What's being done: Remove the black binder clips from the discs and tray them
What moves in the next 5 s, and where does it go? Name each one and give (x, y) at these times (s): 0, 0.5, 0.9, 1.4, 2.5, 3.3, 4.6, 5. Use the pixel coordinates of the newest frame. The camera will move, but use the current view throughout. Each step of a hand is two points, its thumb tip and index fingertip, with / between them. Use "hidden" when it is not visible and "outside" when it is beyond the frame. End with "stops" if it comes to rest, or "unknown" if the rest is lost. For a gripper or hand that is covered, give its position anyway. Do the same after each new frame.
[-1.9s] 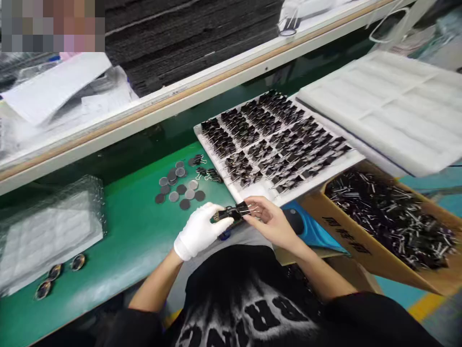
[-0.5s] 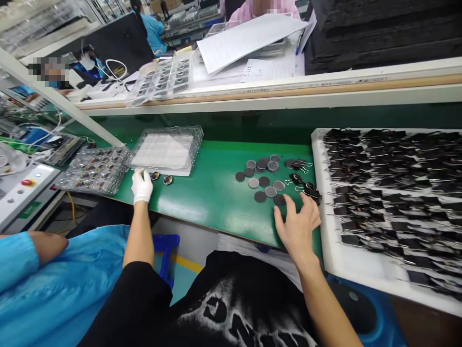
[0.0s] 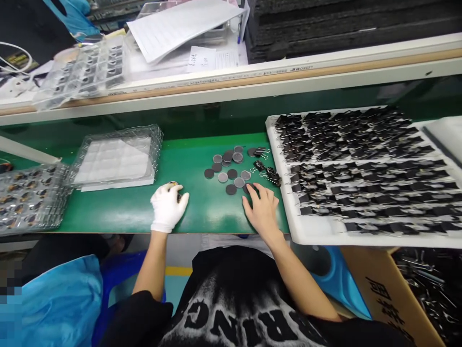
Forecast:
round gold and black watch case: (155, 193) (178, 191) (181, 187) stops
round gold and black watch case: (173, 185) (189, 177) stops
round gold and black watch case: (178, 197) (193, 194) (216, 193) (241, 205) (234, 205) (231, 206) (235, 207) (238, 210)
dark round disc: (250, 194) (251, 201) (253, 201) (246, 200) (233, 205) (231, 206) (235, 207) (236, 210)
black binder clip: hidden hidden hidden (278, 180) (263, 201) (247, 211) (240, 204) (233, 205)
black binder clip: hidden hidden hidden (266, 174) (266, 174) (264, 175) (261, 173) (250, 201)
left hand: (186, 193)/(181, 187) (199, 195)/(190, 191) (220, 204)/(214, 188) (244, 210)/(240, 190) (240, 211)/(235, 192) (235, 215)/(232, 197) (240, 213)/(230, 188) (236, 221)/(237, 202)
right hand: (246, 197)/(247, 186) (256, 198)/(249, 194) (262, 197)/(254, 195) (254, 199)/(248, 194) (262, 200)/(263, 189) (258, 184)/(260, 177) (261, 176)/(265, 163) (255, 195)/(261, 205)

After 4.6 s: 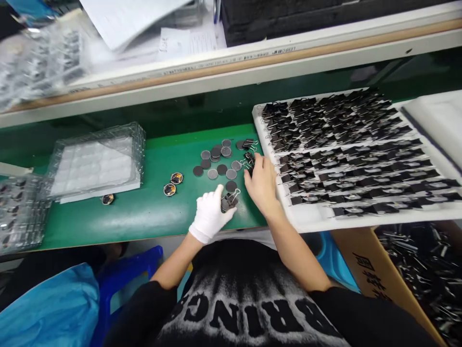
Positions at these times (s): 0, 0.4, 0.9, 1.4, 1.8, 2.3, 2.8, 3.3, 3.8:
round gold and black watch case: (226, 204) (228, 207) (233, 207) (227, 204) (228, 204) (233, 206) (233, 201) (285, 214) (313, 207)
dark round disc: (226, 203) (228, 206) (233, 206) (227, 203) (228, 203) (233, 205) (233, 200) (285, 213) (313, 206)
black binder clip: (231, 200) (224, 202) (228, 204) (220, 204) (221, 203) (228, 204) (229, 200) (280, 213) (306, 208)
black binder clip: (250, 166) (241, 195) (245, 199) (238, 204) (240, 205) (243, 208) (240, 199) (284, 213) (306, 205)
left hand: (232, 209)/(220, 185) (228, 218)/(228, 199) (232, 217)/(231, 197) (228, 212)/(223, 197) (228, 211)/(225, 195) (235, 214)/(234, 196) (229, 197)/(231, 198) (279, 218)/(271, 209) (309, 213)/(293, 200)
right hand: (249, 169)/(252, 156) (244, 190)/(252, 199) (252, 179)/(254, 181) (242, 181)/(241, 171) (241, 176)/(245, 167) (247, 176)/(246, 172) (256, 191)/(248, 181) (308, 222)/(314, 216) (321, 214)/(350, 211)

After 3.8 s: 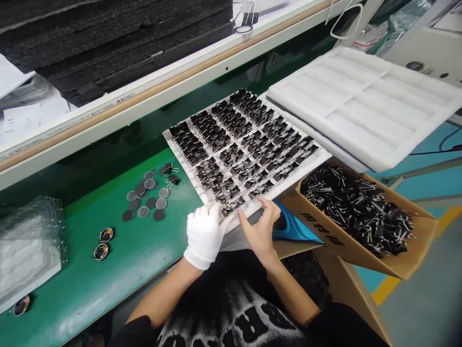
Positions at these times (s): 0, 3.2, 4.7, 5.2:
white tray filled with clipped discs: (242, 152) (242, 152) (246, 156) (261, 238)
left hand: (230, 215)/(218, 208) (199, 268)/(200, 275) (179, 168)/(185, 185) (143, 298)/(155, 322)

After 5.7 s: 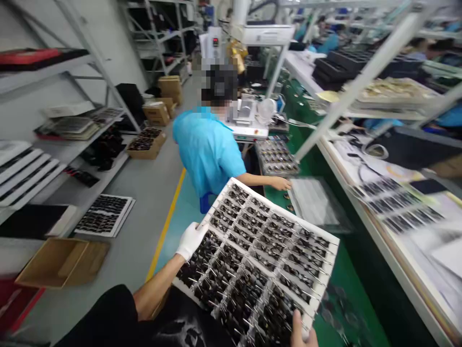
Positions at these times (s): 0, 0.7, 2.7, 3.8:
white tray filled with clipped discs: (253, 265) (161, 214) (49, 222) (101, 217)
left hand: (205, 224)/(201, 232) (106, 216)/(112, 226) outside (79, 207)/(77, 212)
right hand: (294, 307)/(294, 323) (179, 194)/(190, 201) (63, 190)/(75, 194) (111, 214)/(112, 219)

